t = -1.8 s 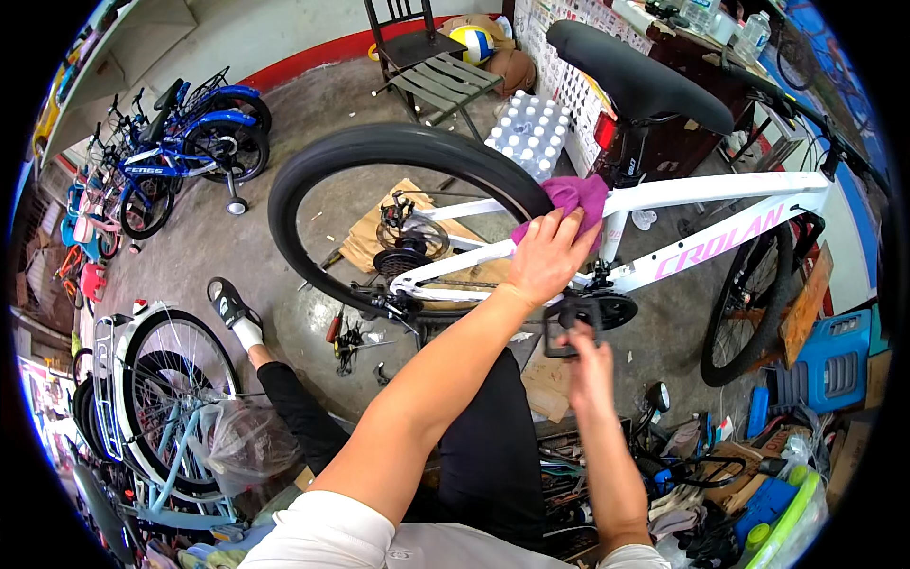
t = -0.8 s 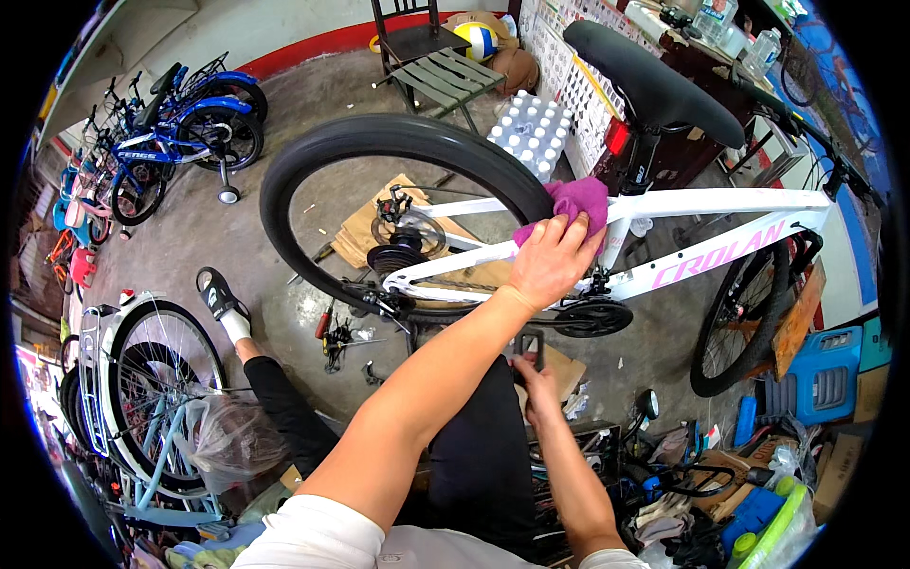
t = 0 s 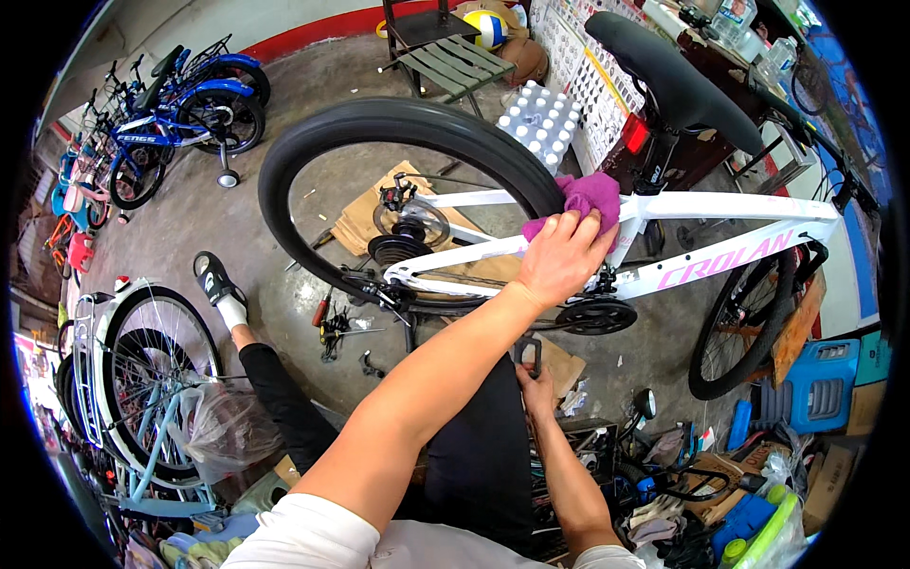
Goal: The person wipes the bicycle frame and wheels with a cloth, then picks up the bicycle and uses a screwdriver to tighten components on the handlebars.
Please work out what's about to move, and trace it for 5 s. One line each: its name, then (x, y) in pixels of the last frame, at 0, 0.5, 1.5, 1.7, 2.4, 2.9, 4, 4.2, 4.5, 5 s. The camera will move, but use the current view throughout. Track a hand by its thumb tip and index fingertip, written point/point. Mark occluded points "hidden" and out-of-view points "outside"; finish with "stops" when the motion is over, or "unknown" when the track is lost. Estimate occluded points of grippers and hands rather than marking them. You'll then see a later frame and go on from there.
purple cloth: (586, 199) (596, 199) (590, 196) (607, 198) (597, 196) (602, 198) (520, 233) (533, 229) (546, 225) (549, 225)
white CROLAN bicycle: (623, 242) (635, 241) (625, 236) (644, 240) (633, 241) stops
left hand: (594, 251)/(614, 223) (603, 253)/(623, 227) (591, 248)/(615, 223) (608, 252)/(633, 226) (601, 249)/(624, 225) (602, 249)/(626, 226) (511, 255)/(518, 227) (523, 252)/(535, 223) (537, 247)/(551, 217) (541, 245)/(549, 214)
right hand: (518, 364)/(524, 368) (633, 374)/(639, 375) (584, 345)/(587, 349) (650, 373)/(651, 376) (697, 363)/(713, 357) (698, 174)/(704, 184) (699, 167)/(707, 176) stops

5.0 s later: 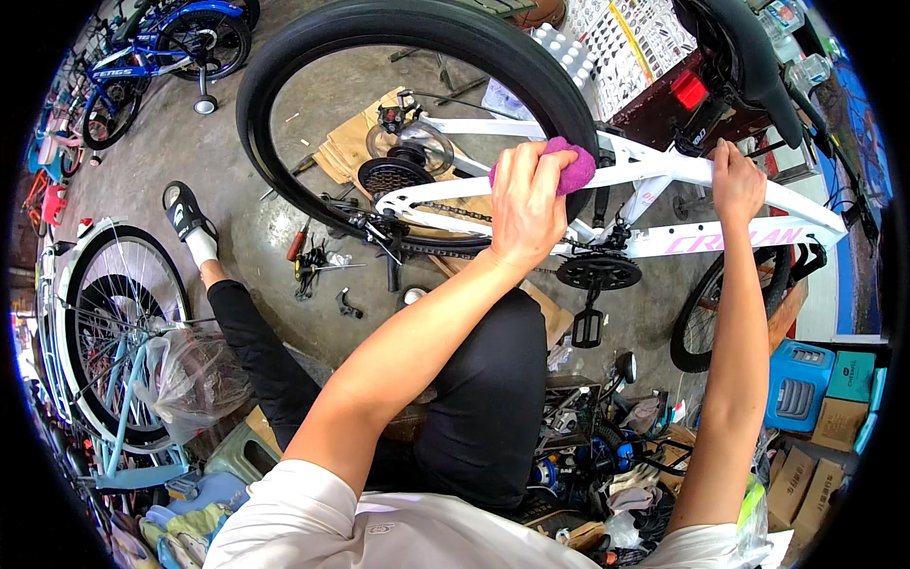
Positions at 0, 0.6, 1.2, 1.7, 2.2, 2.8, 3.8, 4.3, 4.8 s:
left hand: (553, 188)/(569, 155) (557, 184)/(571, 155) (557, 180)/(571, 152) (557, 181)/(571, 150) (558, 179)/(569, 149) (560, 179)/(571, 149) (559, 179)/(569, 144) (564, 179)/(572, 146) (584, 187)/(585, 154)
right hand: (720, 141)/(723, 157) (721, 141)/(721, 155) (721, 140)/(723, 155) (722, 141)/(722, 156) (721, 141)/(722, 155) (725, 143)/(724, 149) (578, 328)/(595, 321) (583, 333)/(597, 319) (587, 331)/(599, 316)

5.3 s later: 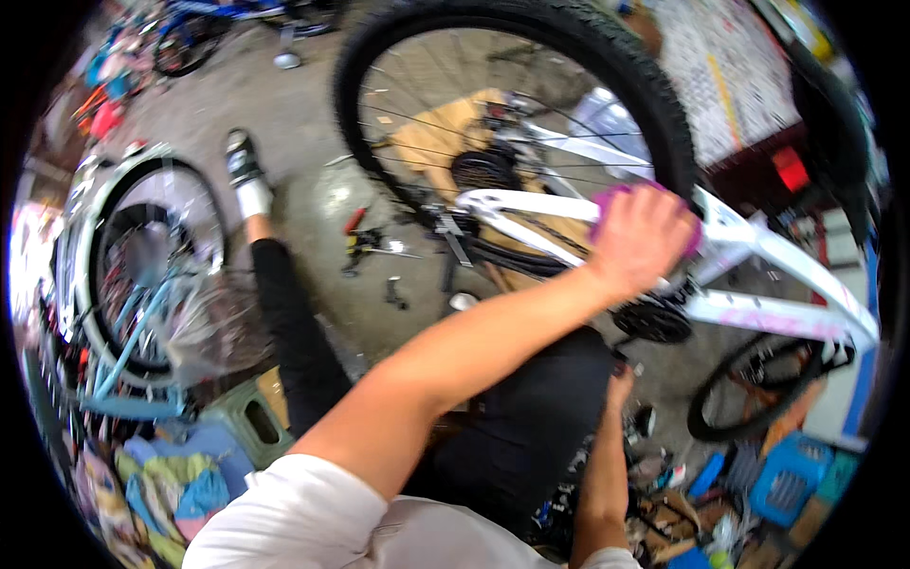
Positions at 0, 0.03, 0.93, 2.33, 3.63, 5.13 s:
purple cloth: (643, 216) (645, 217) (662, 221) (661, 222) (661, 218) (658, 214)
white CROLAN bicycle: (718, 263) (713, 262) (714, 261) (697, 259) (713, 257) (686, 243)
right hand: (608, 366)/(617, 360) (607, 366)/(616, 359) (704, 360)/(710, 344) (623, 379)/(633, 373) (657, 345)/(669, 340) (545, 338)/(558, 336)

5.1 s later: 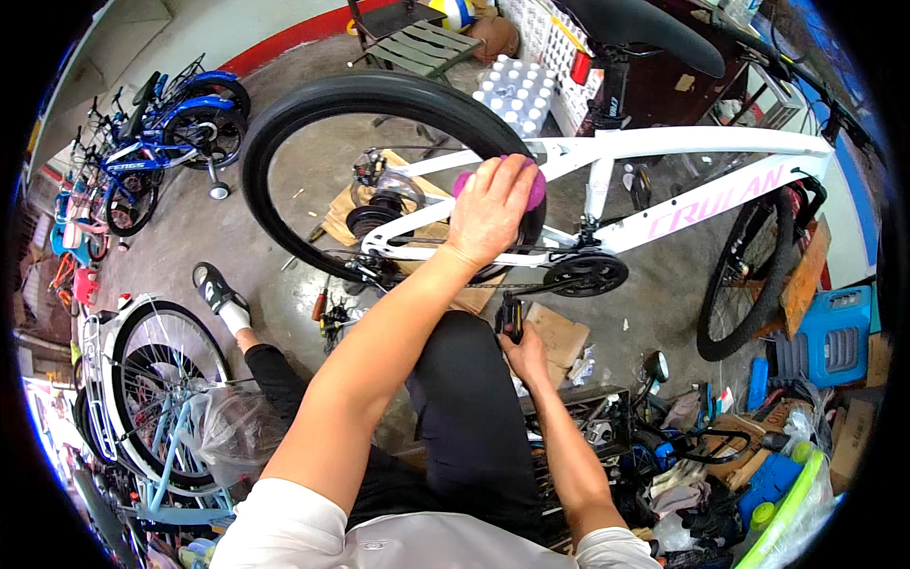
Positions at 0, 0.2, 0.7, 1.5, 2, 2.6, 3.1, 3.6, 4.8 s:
purple cloth: (512, 185) (512, 187) (523, 184) (522, 188) (525, 190) (527, 187) (526, 189) (527, 188) (279, 209)
white CROLAN bicycle: (597, 192) (598, 190) (613, 194) (591, 191) (596, 193) (597, 193) (597, 194) (594, 196) (540, 207)
left hand: (521, 200)/(534, 166) (520, 202)/(537, 168) (526, 203)/(542, 168) (530, 205)/(539, 170) (529, 205)/(539, 169) (529, 203)/(538, 168) (529, 203)/(536, 167) (530, 203)/(536, 167) (262, 212)/(246, 206)
right hand: (507, 336)/(519, 329) (607, 293)/(617, 284) (575, 344)/(585, 342) (670, 205)/(696, 179) (588, 162)/(634, 100) (587, 171)/(633, 101) (588, 170)/(633, 101) (591, 164)/(638, 108) (523, 152)/(516, 115)

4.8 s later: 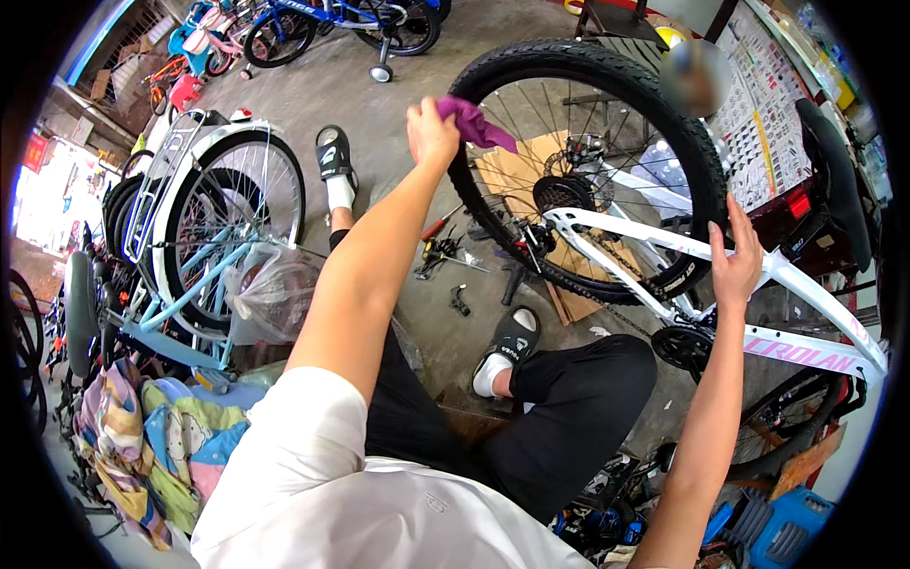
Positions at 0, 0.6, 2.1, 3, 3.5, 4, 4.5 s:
purple cloth: (472, 124) (453, 139) (591, 219) (609, 241) (647, 302) (670, 259) (625, 238)
white CROLAN bicycle: (711, 277) (716, 284) (728, 298) (724, 296) (726, 296) (728, 294) (735, 300)
left hand: (455, 116)/(440, 100) (437, 114)/(438, 111) (596, 247)/(583, 207) (606, 269)/(605, 223) (638, 318)/(639, 265) (664, 282)/(660, 234) (621, 260)/(622, 218)
right hand: (719, 226)/(732, 196) (724, 226)/(737, 199) (714, 226)/(731, 198) (714, 229)/(729, 199) (715, 229)/(731, 200) (715, 226)/(729, 197) (734, 237)/(740, 202)

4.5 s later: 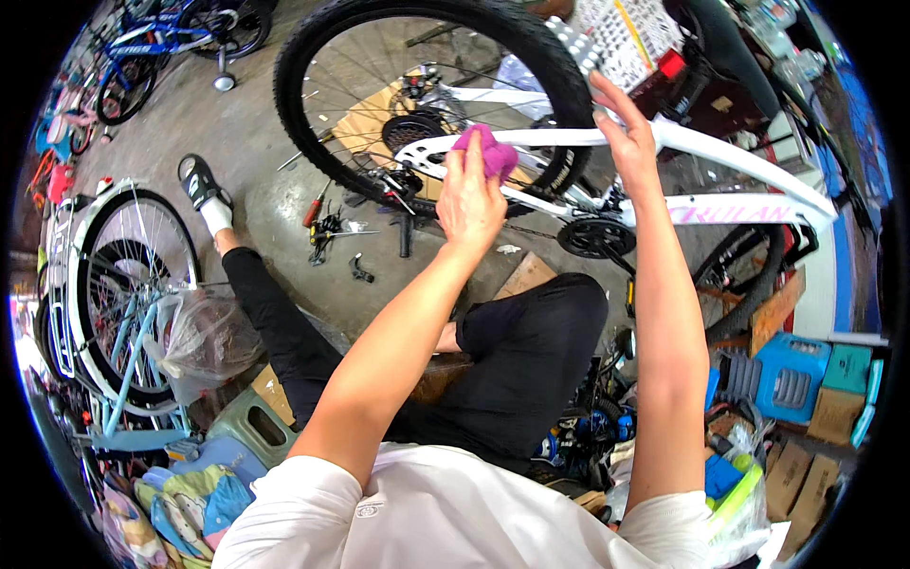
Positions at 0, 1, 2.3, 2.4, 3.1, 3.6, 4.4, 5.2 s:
purple cloth: (486, 154) (635, 155) (375, 286) (375, 287) (503, 178) (508, 173) (501, 128) (465, 148)
white CROLAN bicycle: (626, 178) (648, 187) (630, 171) (630, 169) (644, 178) (627, 182) (636, 161) (606, 152)
left hand: (490, 177)/(475, 135) (634, 176)/(627, 133) (341, 253)/(375, 255) (339, 252)/(373, 255) (491, 135)/(526, 145) (484, 131)/(507, 139) (499, 84)/(519, 95) (453, 109)/(474, 118)
right hand: (606, 117)/(602, 81) (666, 144)/(675, 127) (670, 142)/(680, 127) (669, 141)/(679, 126) (664, 156)/(676, 138) (715, 153)/(690, 140) (703, 138)/(702, 140) (675, 128)/(675, 134)

